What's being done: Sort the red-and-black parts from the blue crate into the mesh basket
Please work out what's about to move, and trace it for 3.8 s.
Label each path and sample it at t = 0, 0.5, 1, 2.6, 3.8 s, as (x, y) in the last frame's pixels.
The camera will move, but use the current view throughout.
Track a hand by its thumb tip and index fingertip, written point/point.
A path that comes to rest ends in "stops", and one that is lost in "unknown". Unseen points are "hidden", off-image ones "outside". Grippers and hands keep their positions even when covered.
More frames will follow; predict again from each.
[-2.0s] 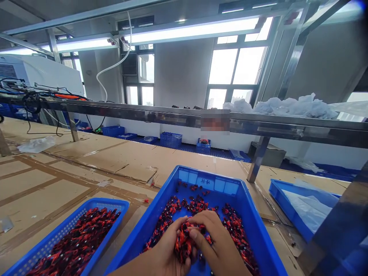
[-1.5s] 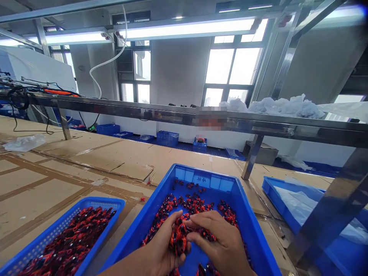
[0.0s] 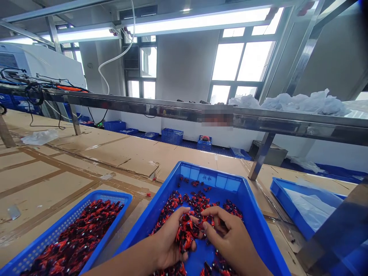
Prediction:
right hand: (205, 224)/(201, 219) (200, 226)/(195, 220) (202, 229)/(195, 221) (211, 214)/(208, 215) (195, 244)/(195, 250)

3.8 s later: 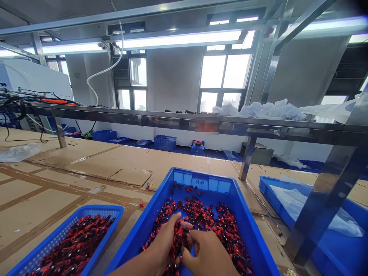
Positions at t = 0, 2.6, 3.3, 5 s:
handful of red-and-black parts: (179, 240) hidden (175, 247) hidden
right hand: (188, 249)/(189, 254) (195, 237)/(188, 229) (182, 257)/(176, 241) (80, 245)/(85, 255)

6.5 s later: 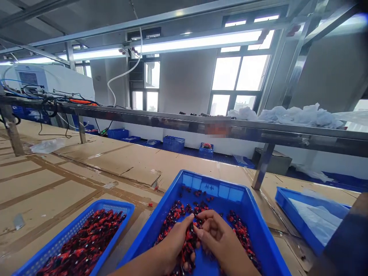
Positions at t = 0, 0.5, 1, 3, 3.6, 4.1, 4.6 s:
handful of red-and-black parts: (189, 246) (189, 243) (187, 245) (188, 224) (184, 240) (187, 247) (190, 248)
left hand: (194, 213)/(202, 235) (194, 211)/(204, 239) (195, 209)/(202, 236) (192, 207)/(191, 229) (191, 207)/(189, 232) (196, 212)/(195, 239) (199, 212)/(196, 240)
right hand: (199, 232)/(198, 225) (209, 222)/(202, 218) (201, 233)/(204, 232) (201, 206)/(203, 220) (198, 227)/(194, 232) (204, 228)/(202, 223) (202, 222)/(199, 224)

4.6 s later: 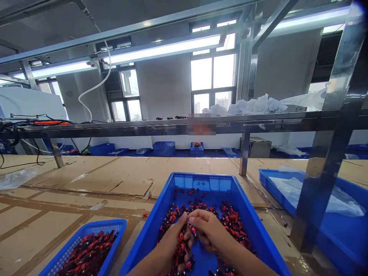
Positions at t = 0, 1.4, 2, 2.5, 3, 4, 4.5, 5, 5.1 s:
handful of red-and-black parts: (182, 247) (179, 255) (182, 250) (181, 249) (178, 256) (178, 246) (177, 245) (176, 258) (176, 261)
right hand: (191, 218)/(189, 222) (182, 241)/(177, 237) (192, 230)/(182, 224) (196, 212)/(191, 223) (178, 244)/(174, 242) (196, 212)/(192, 229) (185, 223)/(186, 237) (184, 260)/(174, 262) (186, 259)/(177, 266)

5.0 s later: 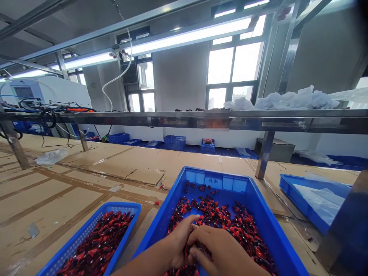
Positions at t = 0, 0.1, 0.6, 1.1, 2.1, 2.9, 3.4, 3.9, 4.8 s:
handful of red-and-black parts: (189, 248) (189, 251) (190, 242) (191, 242) (192, 230) (191, 234) (193, 229) stops
small bunch of red-and-black parts: hidden hidden hidden hidden (223, 221) (221, 228) (219, 233) hidden hidden
right hand: (199, 252)/(188, 253) (200, 251)/(191, 256) (199, 240)/(194, 231) (199, 236)/(191, 231) (209, 217)/(209, 218) (198, 223)/(201, 239) (208, 207)/(207, 219) (202, 214)/(199, 216) (199, 228)/(194, 218)

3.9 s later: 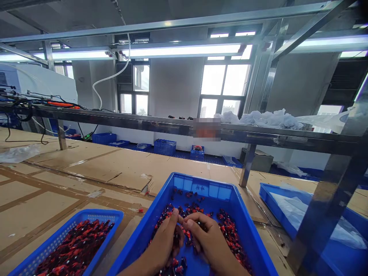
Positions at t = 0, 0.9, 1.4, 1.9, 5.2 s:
handful of red-and-black parts: (176, 240) (178, 241) (177, 241) (184, 250) hidden
left hand: (176, 209)/(186, 230) (185, 215)/(185, 229) (179, 210)/(185, 213) (184, 221)/(188, 224) unknown
right hand: (187, 222)/(185, 225) (184, 238)/(179, 226) (202, 207)/(196, 218) (189, 249)/(183, 252) (182, 229)/(183, 241)

